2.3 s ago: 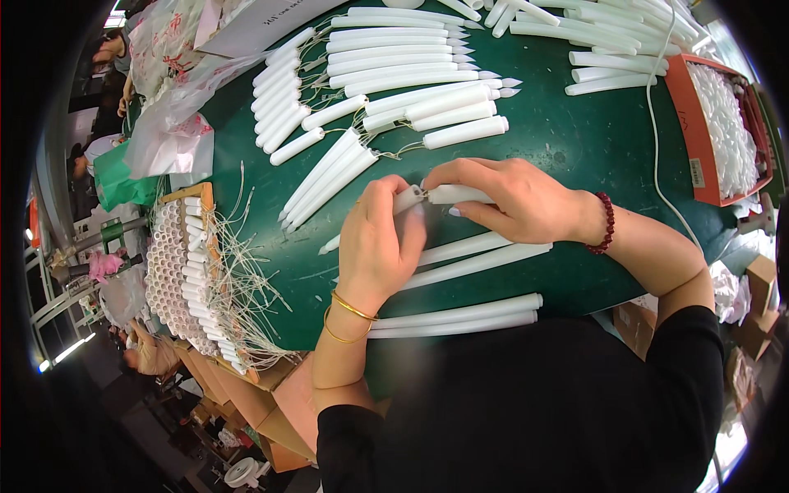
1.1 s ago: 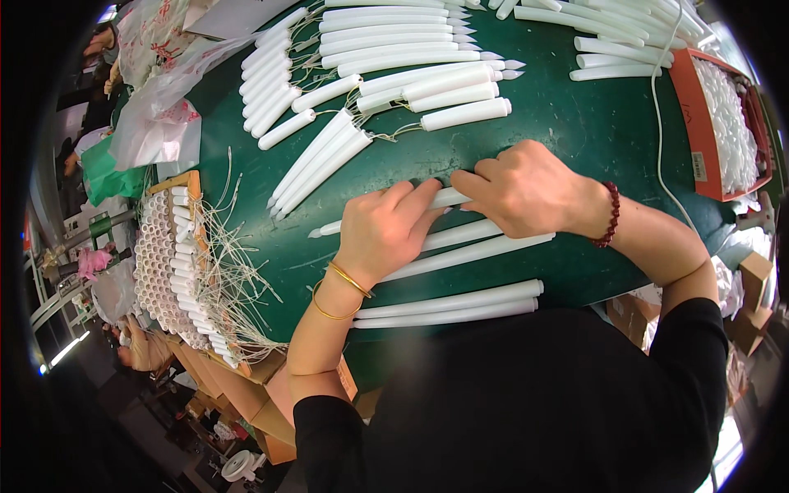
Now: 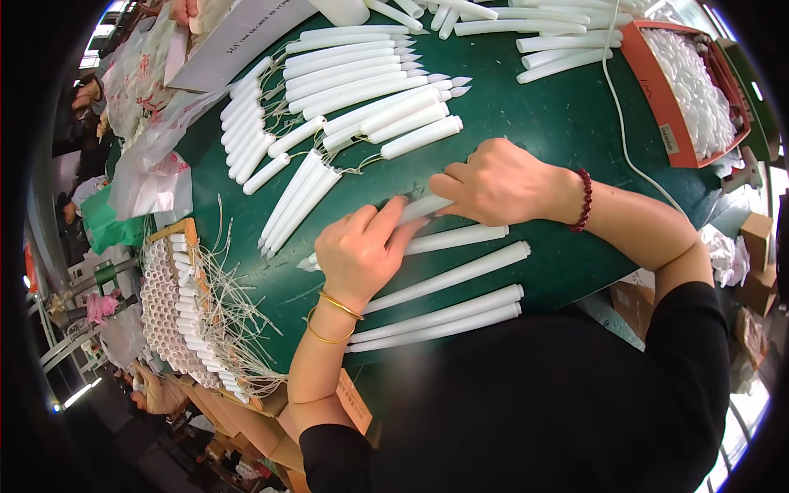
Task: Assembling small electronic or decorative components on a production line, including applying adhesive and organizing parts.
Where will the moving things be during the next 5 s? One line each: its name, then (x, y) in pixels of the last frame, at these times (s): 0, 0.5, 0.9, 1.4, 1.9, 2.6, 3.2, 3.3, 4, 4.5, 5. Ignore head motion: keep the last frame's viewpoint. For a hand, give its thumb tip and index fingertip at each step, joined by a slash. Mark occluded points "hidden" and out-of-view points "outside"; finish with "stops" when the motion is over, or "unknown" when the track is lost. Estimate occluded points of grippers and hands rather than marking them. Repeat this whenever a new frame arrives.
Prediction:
white two-piece LED taper candle: (409, 211) (385, 193) (424, 252) stops
white two-piece LED taper candle: (329, 181) (329, 181) (330, 185) (371, 198) (379, 192) (396, 231) (385, 216) (390, 223) (393, 204) (396, 208) (402, 207)
left hand: (412, 219)/(403, 200) (390, 203)/(379, 184) (343, 192)/(328, 178) (380, 202)/(373, 177) (380, 203)/(366, 185) (434, 232)/(391, 234) (400, 221)/(380, 221) (400, 223)/(382, 225) (390, 217)/(385, 188) (398, 218)/(392, 197) (403, 218)/(398, 197)
right hand: (450, 213)/(453, 184) (435, 191)/(428, 170) (430, 165)/(415, 156) (423, 193)/(381, 180) (411, 183)/(408, 170) (418, 241)/(424, 239) (428, 223)/(400, 194) (433, 224)/(404, 197) (442, 210)/(412, 186) (453, 209)/(418, 190) (458, 212)/(431, 187)

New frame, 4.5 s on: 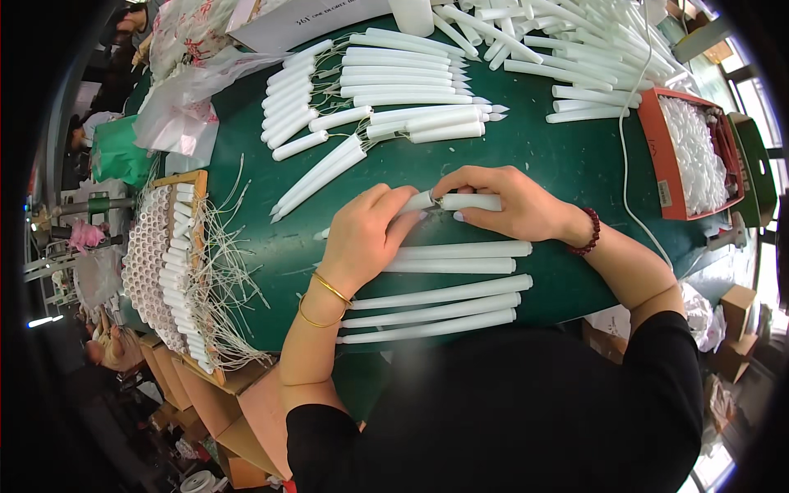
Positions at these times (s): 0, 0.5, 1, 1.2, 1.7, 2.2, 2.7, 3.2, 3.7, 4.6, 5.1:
white two-piece LED taper candle: (419, 202) (424, 203) (427, 211) (426, 214) (433, 221) (438, 212) (431, 206) (433, 194) (432, 197) (433, 249) (433, 249)
left hand: (416, 214)/(415, 193) (419, 215)/(420, 194) (419, 220)/(423, 198) (421, 223)/(425, 200) (434, 236)/(432, 216) (441, 224)/(437, 201) (433, 218)/(407, 216) (428, 206)/(415, 195) (432, 208)/(417, 199) (372, 169)/(361, 146) (362, 161)/(352, 144)
right hand: (468, 215)/(441, 191) (472, 219)/(452, 192) (459, 223)/(454, 206) (461, 228)/(458, 210) (465, 236)/(461, 215) (462, 227)/(462, 202) (470, 218)/(471, 195) (468, 202)/(471, 182) (472, 207)/(478, 185) (428, 143)/(426, 120) (422, 145)/(417, 125)

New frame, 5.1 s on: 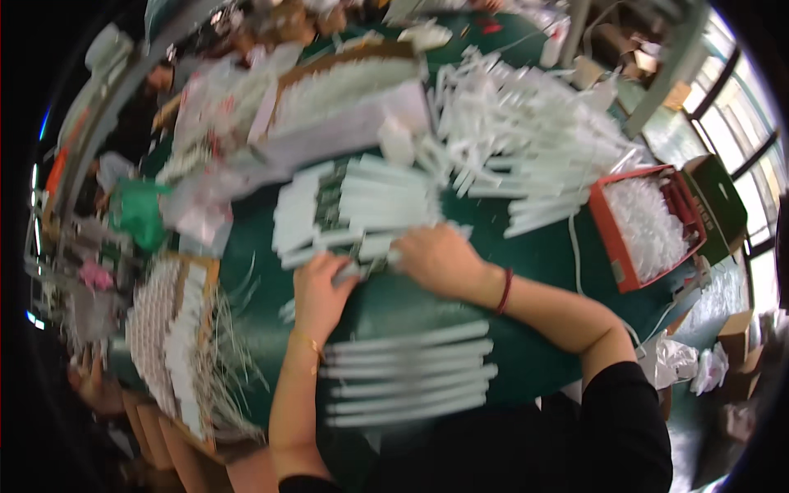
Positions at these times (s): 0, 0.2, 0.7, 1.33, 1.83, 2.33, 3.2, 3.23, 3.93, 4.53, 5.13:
white two-piece LED taper candle: (349, 274) (348, 268) (373, 306) (386, 320) (392, 341) (389, 319) (398, 314) (399, 315) (393, 335) (401, 311) (404, 314)
left hand: (354, 278)/(346, 263) (358, 271)/(349, 255) (382, 309)/(376, 293) (388, 315)/(385, 311) (400, 345)/(397, 339) (392, 321)/(391, 311) (395, 330)/(392, 317) (395, 331)/(390, 319) (399, 332)/(383, 331) (402, 321)/(400, 304) (405, 323)/(401, 305)
right hand: (404, 266)/(399, 249) (409, 257)/(402, 244) (421, 275)/(404, 260) (417, 300)/(413, 288) (419, 342)/(414, 327) (413, 328)/(411, 312) (407, 320)/(409, 314) (406, 322)/(408, 317) (409, 330)/(402, 328) (431, 314)/(421, 291) (430, 319)/(417, 302)

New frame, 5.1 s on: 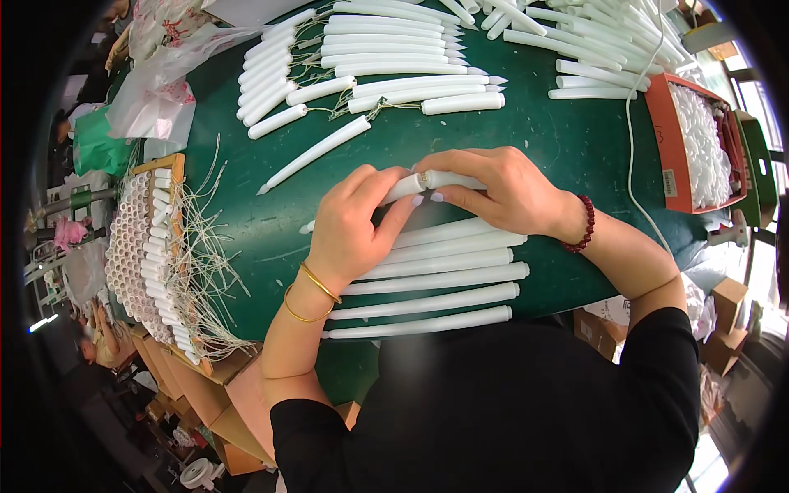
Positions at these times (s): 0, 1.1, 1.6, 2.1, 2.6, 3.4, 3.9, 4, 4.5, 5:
white two-piece LED taper candle: (411, 185) (421, 201) (434, 198) (431, 194) (408, 178) (413, 254) stops
white two-piece LED taper candle: (357, 127) (357, 127) (357, 127) (357, 127) (357, 127) (357, 135) (407, 155) (409, 159) (412, 174) (402, 184)
left hand: (411, 197)/(406, 172) (405, 213)/(402, 197) (413, 214)/(414, 194) (434, 206)/(429, 187) (405, 192)/(390, 178) (368, 143)/(354, 126) (407, 173)/(416, 145) (403, 173)/(413, 145) (414, 190)/(417, 155) (431, 201)/(393, 185)
right hand: (446, 192)/(428, 168) (444, 211)/(448, 186) (457, 212)/(453, 186) (460, 203)/(461, 179) (459, 183)/(455, 156) (452, 125)/(442, 107) (431, 154)/(426, 134) (432, 148)/(430, 136) (443, 184)/(451, 186) (423, 198)/(434, 200)

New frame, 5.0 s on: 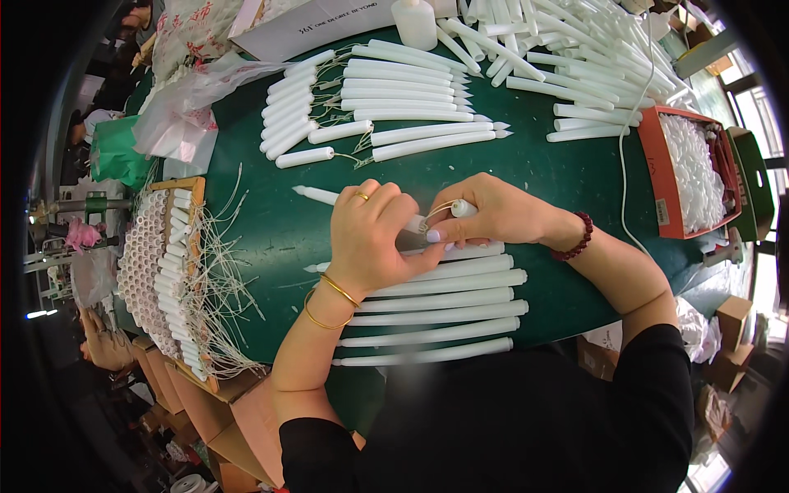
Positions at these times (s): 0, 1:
white two-piece LED taper candle: (415, 223) (408, 204)
left hand: (440, 238)/(406, 223) (403, 212)/(404, 189)
right hand: (434, 236)/(443, 237) (461, 216)/(429, 194)

